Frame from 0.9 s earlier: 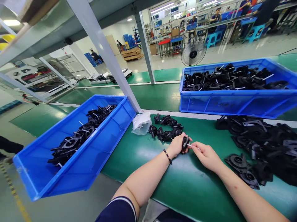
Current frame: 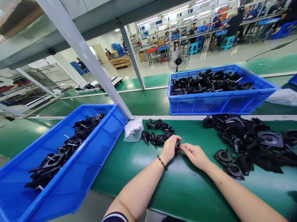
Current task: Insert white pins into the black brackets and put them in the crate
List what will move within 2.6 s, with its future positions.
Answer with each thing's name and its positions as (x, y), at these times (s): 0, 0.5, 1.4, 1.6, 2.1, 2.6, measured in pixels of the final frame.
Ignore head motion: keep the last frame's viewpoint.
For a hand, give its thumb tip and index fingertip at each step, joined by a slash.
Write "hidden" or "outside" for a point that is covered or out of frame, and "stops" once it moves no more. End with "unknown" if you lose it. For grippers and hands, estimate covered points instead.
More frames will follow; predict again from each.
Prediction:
black plastic bracket: (178, 147) (182, 151) (176, 138) stops
left hand: (176, 136)/(181, 140) (187, 147)/(187, 145) (195, 164)/(195, 162) (192, 157)/(194, 152) (190, 155)/(193, 151) (189, 153)/(191, 149)
right hand: (182, 148)/(180, 151) (191, 140)/(188, 142) (190, 139)/(187, 139) stops

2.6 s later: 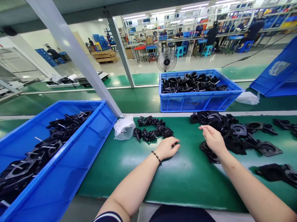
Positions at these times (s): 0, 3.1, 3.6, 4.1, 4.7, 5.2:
black plastic bracket: (206, 147) (178, 148) (181, 145) (177, 137) (176, 139) (177, 140)
white pin: hidden hidden hidden (188, 131) (181, 140) (181, 140)
left hand: (179, 146)/(181, 143) (182, 151)/(176, 145) (179, 148)/(178, 144) (175, 138)/(172, 137) stops

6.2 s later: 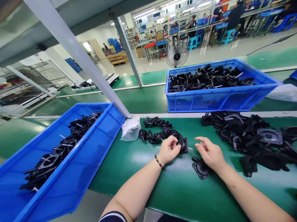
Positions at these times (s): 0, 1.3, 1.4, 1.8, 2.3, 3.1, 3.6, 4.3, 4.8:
black plastic bracket: (183, 146) (183, 156) (182, 156) (183, 153) (164, 145) stops
black plastic bracket: (201, 168) (201, 168) (201, 168) (201, 168) (201, 168) (184, 145) (184, 146) (182, 147) (189, 155)
white pin: hidden (202, 136) (202, 136) (201, 136) (200, 136) (189, 145) (188, 146) hidden hidden
left hand: (181, 146)/(177, 146) (192, 158)/(190, 153) (191, 158)/(191, 152) (182, 147)/(187, 142) (201, 180)/(205, 168) (181, 139)/(181, 142) (183, 141)/(181, 142) (183, 147)/(182, 144) (193, 159)/(193, 155)
right hand: (196, 144)/(195, 140) (201, 138)/(198, 134) (201, 138)/(199, 134) (200, 138)/(199, 135) (200, 137)/(198, 136) (192, 148)/(188, 149) (191, 149)/(189, 152) (201, 140)/(196, 137) (199, 140)/(195, 139)

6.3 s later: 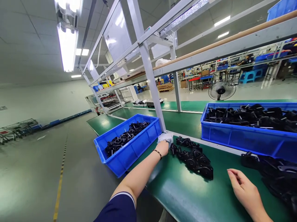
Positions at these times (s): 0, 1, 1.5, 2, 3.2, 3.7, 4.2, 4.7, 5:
small bunch of white pins: hidden hidden hidden hidden (207, 173) (210, 173) (211, 179) (213, 182) (214, 182)
right hand: (229, 173)/(228, 174) (227, 173)/(227, 175) (225, 173)/(225, 175) (225, 173)/(225, 175) (210, 177)/(211, 187) (211, 179)/(207, 183) (224, 182)/(221, 178) (215, 185)/(213, 181) (214, 183)/(210, 181)

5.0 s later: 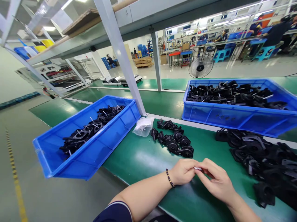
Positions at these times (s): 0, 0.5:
white pin: (199, 168) (205, 161)
right hand: (198, 170)/(194, 169) (209, 169)/(209, 168)

